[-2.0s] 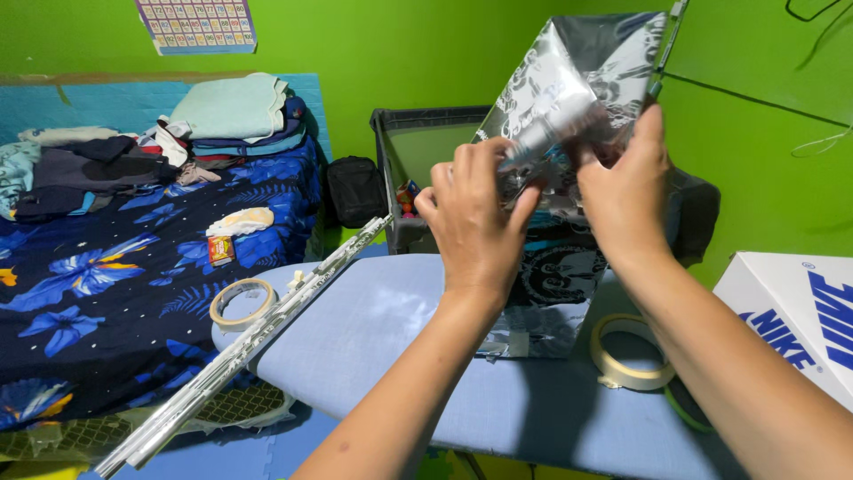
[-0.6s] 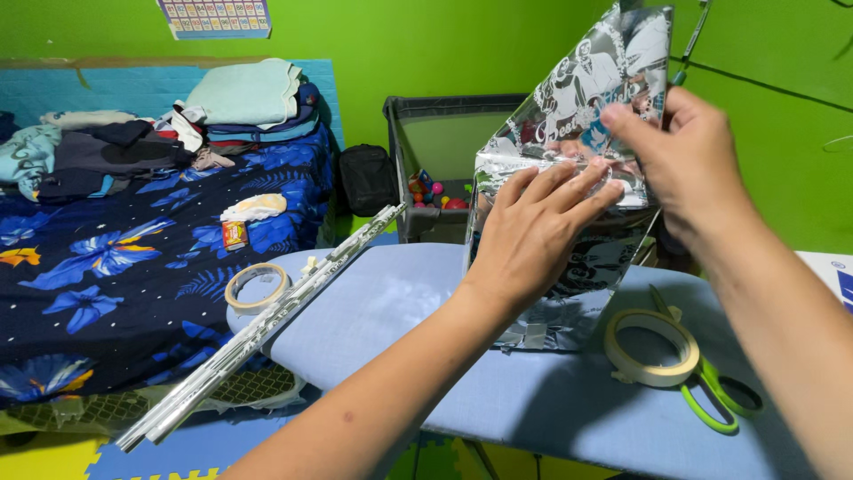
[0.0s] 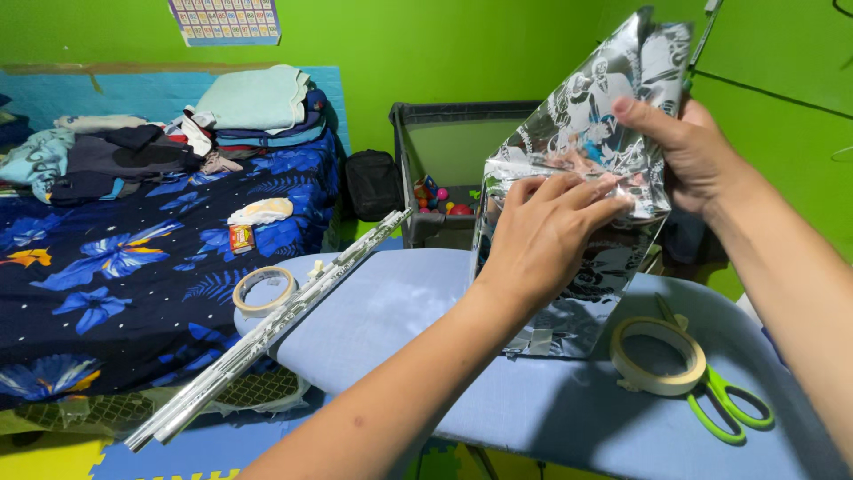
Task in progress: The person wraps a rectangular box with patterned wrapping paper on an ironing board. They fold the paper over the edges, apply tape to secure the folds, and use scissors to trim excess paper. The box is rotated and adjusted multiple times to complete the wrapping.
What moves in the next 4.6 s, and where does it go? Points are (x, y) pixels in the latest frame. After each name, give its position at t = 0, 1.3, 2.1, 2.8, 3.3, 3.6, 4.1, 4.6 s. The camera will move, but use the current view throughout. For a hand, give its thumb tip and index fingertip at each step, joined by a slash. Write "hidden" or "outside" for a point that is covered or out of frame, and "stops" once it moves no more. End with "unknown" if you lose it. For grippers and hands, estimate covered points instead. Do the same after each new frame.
left hand: (586, 223)/(624, 196) (577, 216)/(620, 171) (597, 232)/(626, 150) (601, 244)/(661, 160) (596, 236)/(635, 166) (593, 237)/(635, 157) (587, 251)/(631, 171) (626, 220)/(626, 171)
right hand: (620, 106)/(614, 96) (626, 77)/(624, 71) (642, 165)/(632, 157) (678, 43)/(638, 68) (629, 121)/(614, 117) (628, 91)/(621, 65) (617, 43)/(614, 34) (664, 142)/(668, 140)

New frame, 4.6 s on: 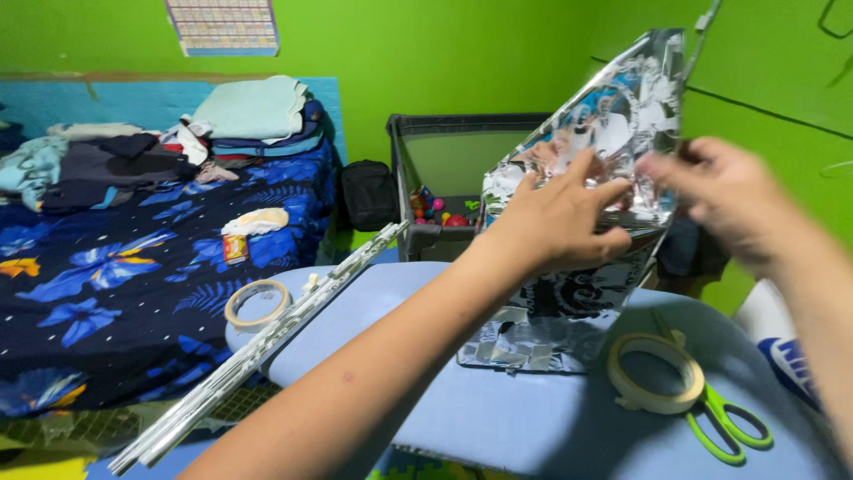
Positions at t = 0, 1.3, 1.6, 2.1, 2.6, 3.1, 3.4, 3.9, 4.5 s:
box wrapped in silver patterned paper: (562, 264) (564, 267) (562, 268) (562, 265) (564, 262) (563, 264) (558, 271) (549, 269) (547, 272)
left hand: (622, 237)/(622, 188) (601, 231)/(608, 194) (602, 232)/(604, 199) (598, 231)/(603, 197) (601, 231)/(607, 194) (601, 231)/(599, 192) (602, 225)/(598, 198) (590, 235)/(515, 132) (573, 230)/(525, 162)
right hand: (659, 161)/(663, 158) (620, 153)/(613, 149) (612, 146)/(613, 119) (623, 99)/(632, 80) (689, 29)/(673, 21) (620, 156)/(622, 147) (605, 169)/(598, 149) (611, 196)/(601, 178) (604, 233)/(591, 218)

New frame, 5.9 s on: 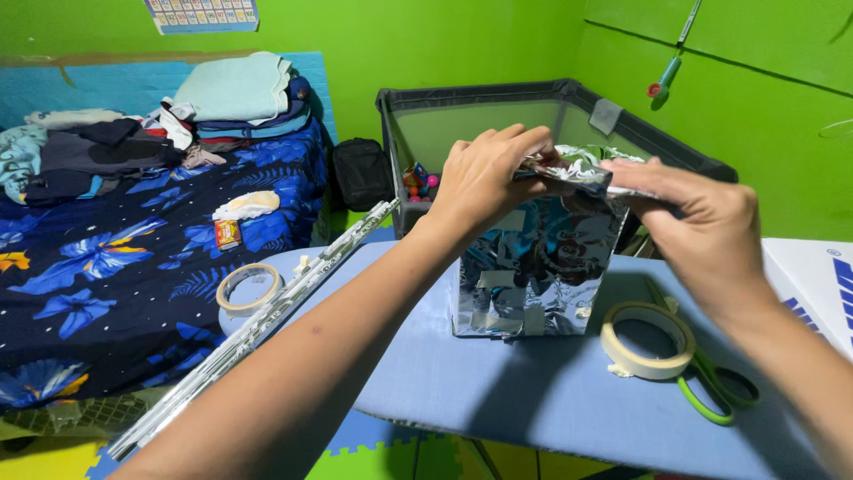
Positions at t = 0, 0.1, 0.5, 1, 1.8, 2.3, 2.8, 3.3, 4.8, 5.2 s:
box wrapped in silver patterned paper: (536, 244) (533, 244) (538, 246) (538, 249) (537, 243) (535, 244) (535, 240) (523, 218) (518, 305) (521, 306)
left hand: (542, 192)/(545, 136) (541, 192)/(547, 136) (544, 192)/(538, 159) (569, 207)/(543, 162) (555, 210)/(545, 136) (549, 207)/(538, 147) (542, 219)/(549, 147) (522, 185)/(504, 119) (496, 218)/(492, 200) (486, 211)/(479, 200)
right hand: (648, 205)/(614, 176) (646, 204)/(611, 180) (647, 230)/(610, 195) (621, 237)/(598, 202) (638, 203)/(646, 184) (616, 208)/(617, 208) (595, 225)/(648, 150) (573, 177)/(558, 161) (540, 211)/(537, 200) (542, 214)/(539, 203)

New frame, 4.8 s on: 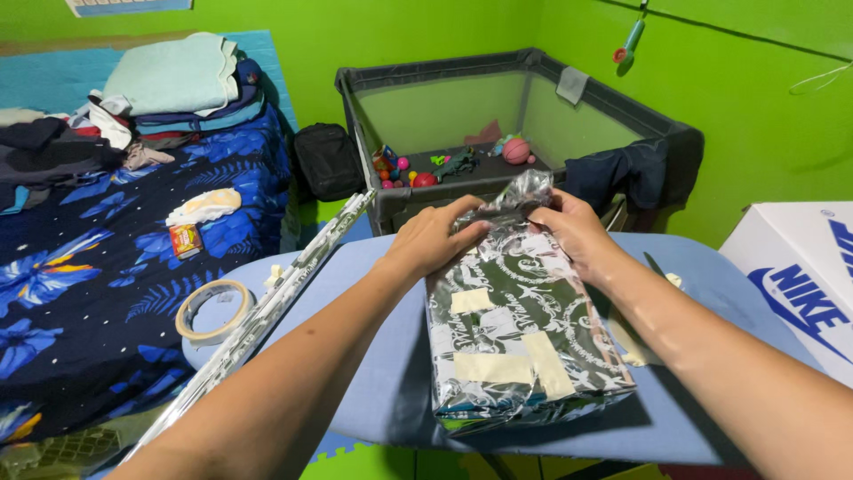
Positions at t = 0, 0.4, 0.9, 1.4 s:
right hand: (531, 212)/(527, 199) (534, 214)/(529, 202) (524, 216)/(520, 203) (539, 240)/(528, 219)

